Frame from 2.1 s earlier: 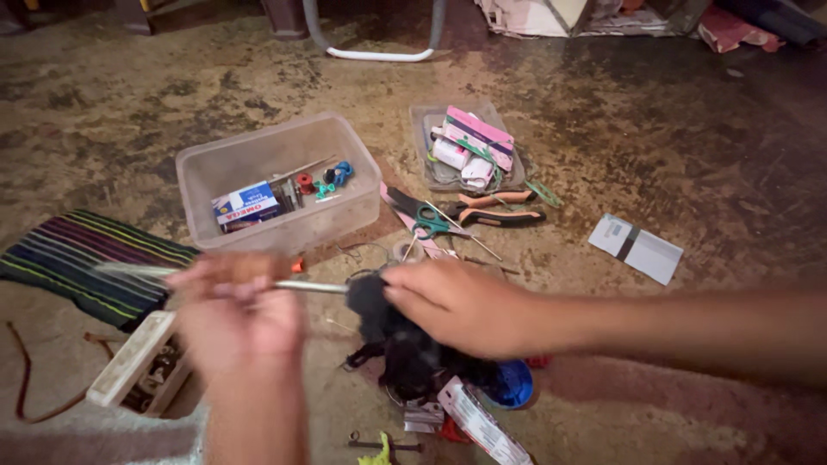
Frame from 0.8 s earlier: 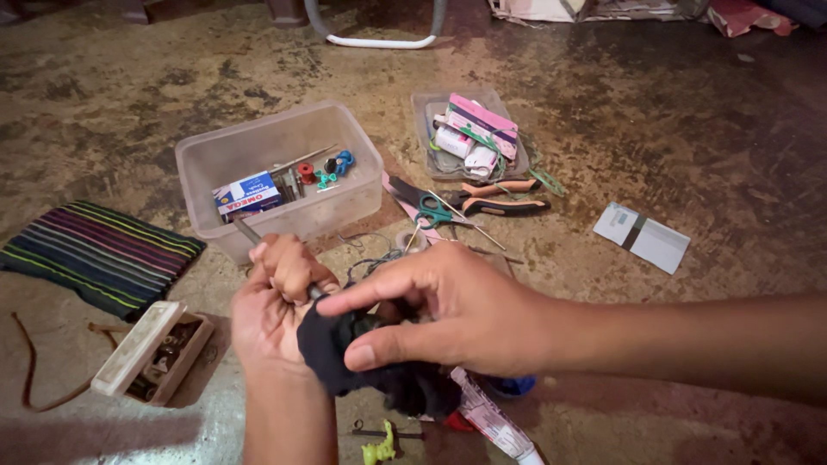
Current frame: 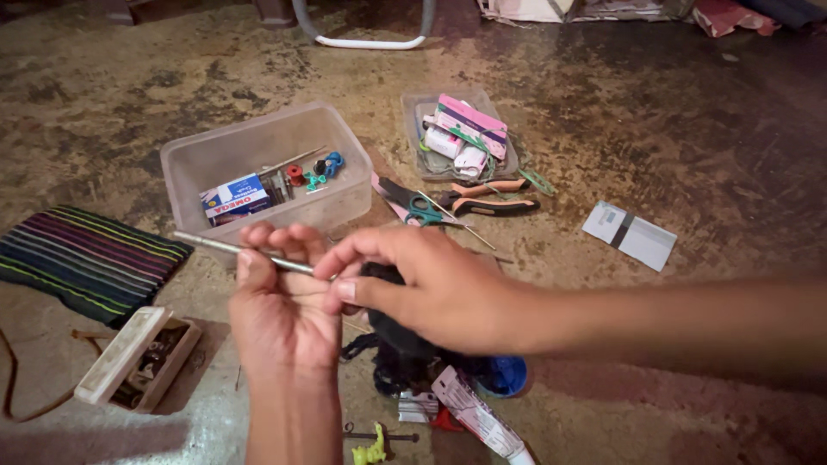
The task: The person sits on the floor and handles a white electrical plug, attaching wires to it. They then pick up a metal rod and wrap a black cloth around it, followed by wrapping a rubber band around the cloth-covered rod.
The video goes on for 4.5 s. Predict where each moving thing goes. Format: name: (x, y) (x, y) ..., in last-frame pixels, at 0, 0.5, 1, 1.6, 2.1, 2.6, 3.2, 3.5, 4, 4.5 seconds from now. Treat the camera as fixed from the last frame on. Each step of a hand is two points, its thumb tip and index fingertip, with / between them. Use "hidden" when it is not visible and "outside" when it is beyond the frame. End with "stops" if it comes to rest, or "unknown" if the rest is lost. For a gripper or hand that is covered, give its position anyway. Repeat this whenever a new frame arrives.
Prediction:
long metal rod: (291, 264) (278, 273) (366, 302) (340, 306) (322, 301) (316, 312) (441, 355) (418, 333) (344, 296) (330, 309)
black cloth: (407, 333) (431, 316) (410, 345) (406, 348) (391, 341) (395, 359) (430, 365) (436, 360) (400, 339) (477, 355)
left hand: (242, 246)/(256, 232) (217, 245)/(255, 213) (311, 269)/(345, 218) (276, 269)/(303, 211) (265, 269)/(296, 229) (201, 254)/(235, 250) (243, 273)/(258, 330) (241, 261)/(251, 315) (230, 267)/(229, 298) (169, 269)/(179, 312)
right hand: (339, 294)/(325, 279) (414, 238)/(393, 221) (376, 316)/(350, 306) (393, 350)/(373, 337) (372, 342)/(364, 320) (394, 349)/(377, 319) (375, 320)/(364, 367) (360, 323)/(368, 351) (389, 318)/(407, 300) (393, 301)/(395, 337)

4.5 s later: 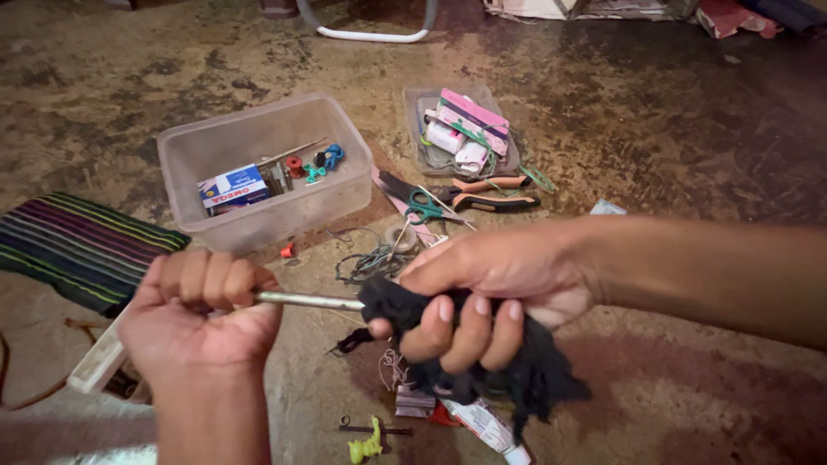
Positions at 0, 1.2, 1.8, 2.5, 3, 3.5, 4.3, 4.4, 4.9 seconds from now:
long metal rod: (329, 302) (283, 300) (416, 301) (423, 309) (321, 245) (266, 102) (249, 158) stops
black cloth: (478, 351) (475, 370) (446, 293) (441, 283) (440, 314) (448, 269) stops
left hand: (165, 259)/(175, 304) (174, 296)/(205, 295) (318, 204)/(399, 202) (389, 256)/(421, 256) (285, 212)/(288, 207) (228, 104)/(237, 110) (263, 194)/(258, 198) (265, 196)/(260, 198) (270, 195)/(266, 201)
right hand: (395, 295)/(397, 332) (402, 302)/(407, 335) (360, 229)/(344, 205) (377, 207)/(370, 199) (391, 223)/(402, 244) (351, 122)/(336, 121) (303, 156)/(292, 151) (305, 154)/(294, 149) (308, 152)/(307, 151)

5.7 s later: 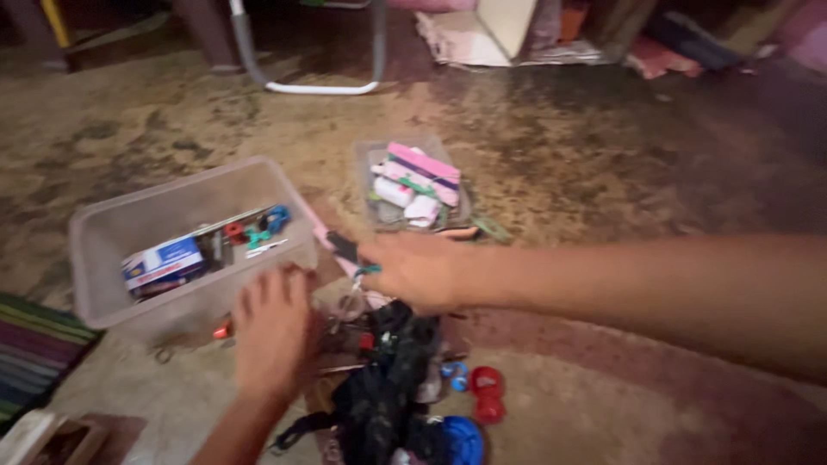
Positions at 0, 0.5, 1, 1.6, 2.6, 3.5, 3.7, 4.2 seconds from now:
black cloth: (385, 385) (385, 385) (387, 378) (381, 295) (345, 387) (356, 398) (306, 359) (389, 326)
short pointed metal rod: hidden hidden (345, 333) (301, 365) (216, 295) (194, 283) (209, 300) (378, 372)
left hand: (313, 312)/(304, 276) (323, 381)/(329, 339) (321, 347)/(312, 330) (289, 278)/(282, 281) (108, 250)/(126, 254) (184, 255)/(209, 256) (184, 253)/(203, 247) (289, 275)/(355, 247)
right hand: (410, 299)/(374, 285) (448, 349)/(430, 338) (396, 377)/(392, 368) (387, 218)/(376, 233) (316, 328)/(299, 336) (301, 344)/(315, 318) (336, 398)/(340, 353) (318, 258)/(305, 229)

